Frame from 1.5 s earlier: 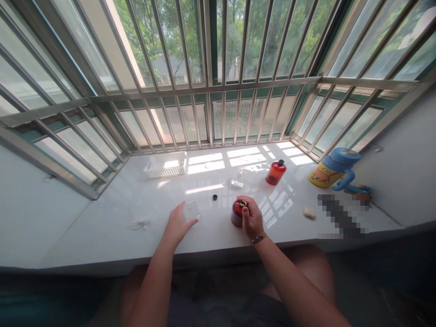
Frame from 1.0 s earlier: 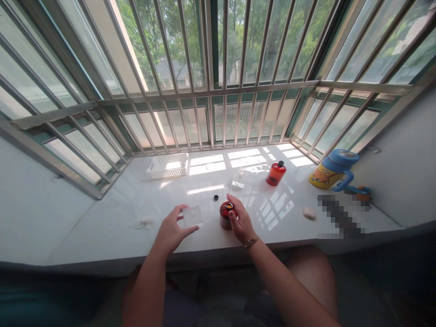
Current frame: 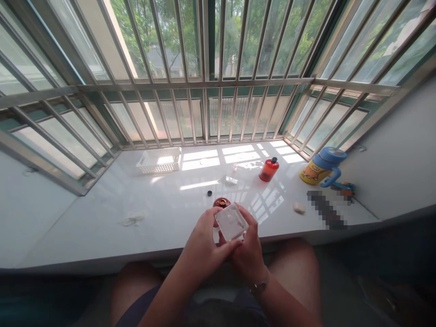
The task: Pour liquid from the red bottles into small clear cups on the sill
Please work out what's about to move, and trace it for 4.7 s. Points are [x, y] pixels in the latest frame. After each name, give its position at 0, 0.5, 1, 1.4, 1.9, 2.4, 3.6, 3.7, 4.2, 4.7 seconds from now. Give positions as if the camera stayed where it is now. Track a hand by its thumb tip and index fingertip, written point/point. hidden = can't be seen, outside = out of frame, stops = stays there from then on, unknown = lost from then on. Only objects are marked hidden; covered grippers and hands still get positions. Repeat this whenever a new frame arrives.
round red bottle with white label: [221, 206] [222, 208] [211, 214] [207, 219] [207, 222] stops
clear square glass bottle: [231, 223] [248, 217] [240, 219] [234, 219] [231, 223] [232, 226] [234, 221] stops
left hand: [237, 242]/[222, 211] [226, 221]/[223, 193] [224, 224]/[213, 205] [218, 232]/[207, 207] [218, 237]/[209, 209] [219, 245]/[216, 211] [222, 243]/[217, 211] stops
right hand: [222, 235]/[240, 209] [238, 226]/[253, 206] [234, 228]/[243, 208] [232, 231]/[239, 211] [229, 236]/[233, 212] [230, 238]/[231, 212] [233, 232]/[228, 204] [233, 231]/[227, 204] stops

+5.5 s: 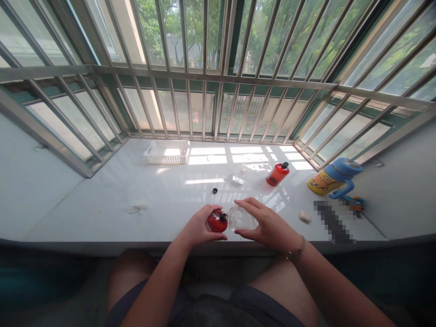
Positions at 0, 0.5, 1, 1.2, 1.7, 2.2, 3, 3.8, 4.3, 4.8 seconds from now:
right hand: [238, 231]/[233, 202] [237, 230]/[231, 202] [237, 229]/[231, 202] [237, 229]/[231, 202] [237, 229]/[231, 202] [237, 227]/[231, 202] [241, 225]/[230, 203] [244, 223]/[231, 204] [245, 221]/[230, 204] [246, 220]/[229, 204]

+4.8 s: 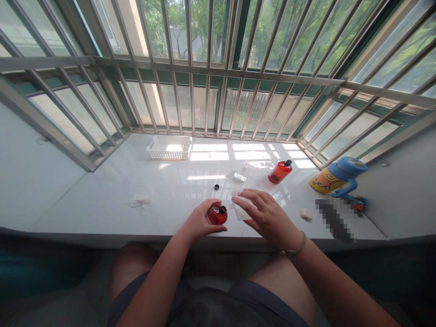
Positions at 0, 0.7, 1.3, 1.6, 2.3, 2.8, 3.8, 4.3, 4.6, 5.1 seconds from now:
clear square glass bottle: [241, 210] [240, 207] [240, 207] [240, 206] [238, 203] [236, 199] [234, 198] [232, 196] [232, 195] [231, 191]
right hand: [248, 215]/[232, 200] [248, 212]/[231, 201] [248, 208]/[232, 201] [247, 208]/[231, 201] [248, 207]/[230, 202] [246, 207]/[228, 204] [241, 207]/[224, 204] [239, 208]/[223, 205] stops

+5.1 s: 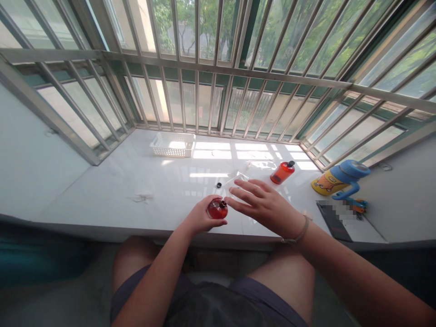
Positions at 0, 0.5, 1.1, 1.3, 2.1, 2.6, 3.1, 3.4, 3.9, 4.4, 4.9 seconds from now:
round red bottle with white label: [218, 210] [218, 210] [218, 209] [217, 209] [216, 210] [207, 209] [209, 198] [208, 195] [198, 192] [199, 192] [203, 190]
clear square glass bottle: [236, 189] [235, 188] [234, 186] [234, 186] [232, 186] [246, 201] [259, 205] stops
left hand: [227, 224]/[222, 200] [227, 224]/[222, 199] [227, 223]/[221, 199] [227, 223]/[221, 200] [226, 223]/[221, 199] [216, 219]/[209, 196] [223, 207]/[210, 186] [221, 202]/[208, 184] [210, 196]/[198, 180] [213, 195]/[197, 171] [210, 182]/[207, 177]
right hand: [241, 205]/[227, 201] [241, 204]/[226, 201] [238, 203]/[223, 201] [238, 203]/[223, 200] [237, 202]/[220, 200] [242, 208]/[250, 190] [254, 207]/[264, 197] [258, 208]/[270, 196] [262, 209]/[274, 198] stops

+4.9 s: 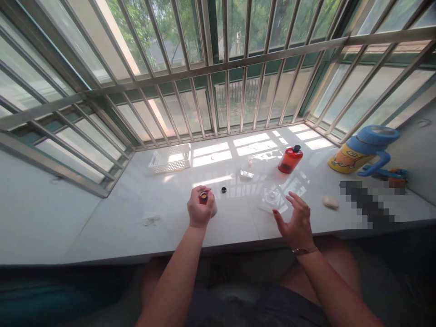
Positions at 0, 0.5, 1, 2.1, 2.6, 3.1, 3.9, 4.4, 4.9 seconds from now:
clear square glass bottle: [271, 200] [271, 200] [271, 200] [271, 200] [271, 200] [271, 200] [274, 205] [260, 211] [232, 235]
small black cap: [223, 190] [223, 190] [219, 184] [203, 196] stops
translucent white stopper cap: [153, 218] [153, 218] [153, 218] [153, 218] [153, 218] [153, 218] [154, 221] [153, 214] [214, 228]
left hand: [210, 193]/[206, 188] [208, 193]/[206, 189] [215, 196]/[203, 189] [205, 200]/[203, 188] [205, 200]/[204, 189] [208, 196]/[204, 187] [155, 221]/[155, 213] [161, 212]/[159, 208] [213, 235]/[215, 220]
right hand: [273, 211]/[286, 197] [223, 195]/[224, 182] [215, 187]/[216, 184] [215, 192]/[214, 189] [216, 196]/[215, 194] [230, 216]/[227, 213] [271, 214]/[282, 196] [253, 217]/[263, 199] [232, 249]/[240, 220]

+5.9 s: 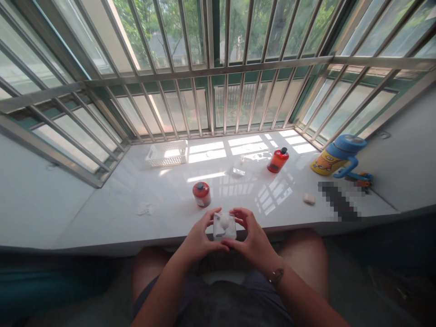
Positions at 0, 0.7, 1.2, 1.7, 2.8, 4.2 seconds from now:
round red bottle with white label: [202, 194] [202, 194] [202, 194] [202, 194] [200, 192] [256, 181]
clear square glass bottle: [224, 228] [225, 228] [223, 227] [224, 228] [281, 194] hidden
small black cap: [200, 186] [200, 186] [200, 186] [200, 186] [200, 186] [259, 171]
translucent white stopper cap: [224, 220] [226, 221] [224, 219] [225, 221] [282, 189] hidden
left hand: [229, 251]/[221, 210] [230, 242]/[221, 214] [230, 239]/[220, 212] [230, 242]/[221, 215] [208, 200]/[197, 184] [235, 164]/[230, 157]
right hand: [224, 240]/[233, 211] [242, 229]/[241, 210] [247, 234]/[240, 212] [238, 231]/[244, 211] [272, 195]/[287, 189] [257, 159]/[258, 149]

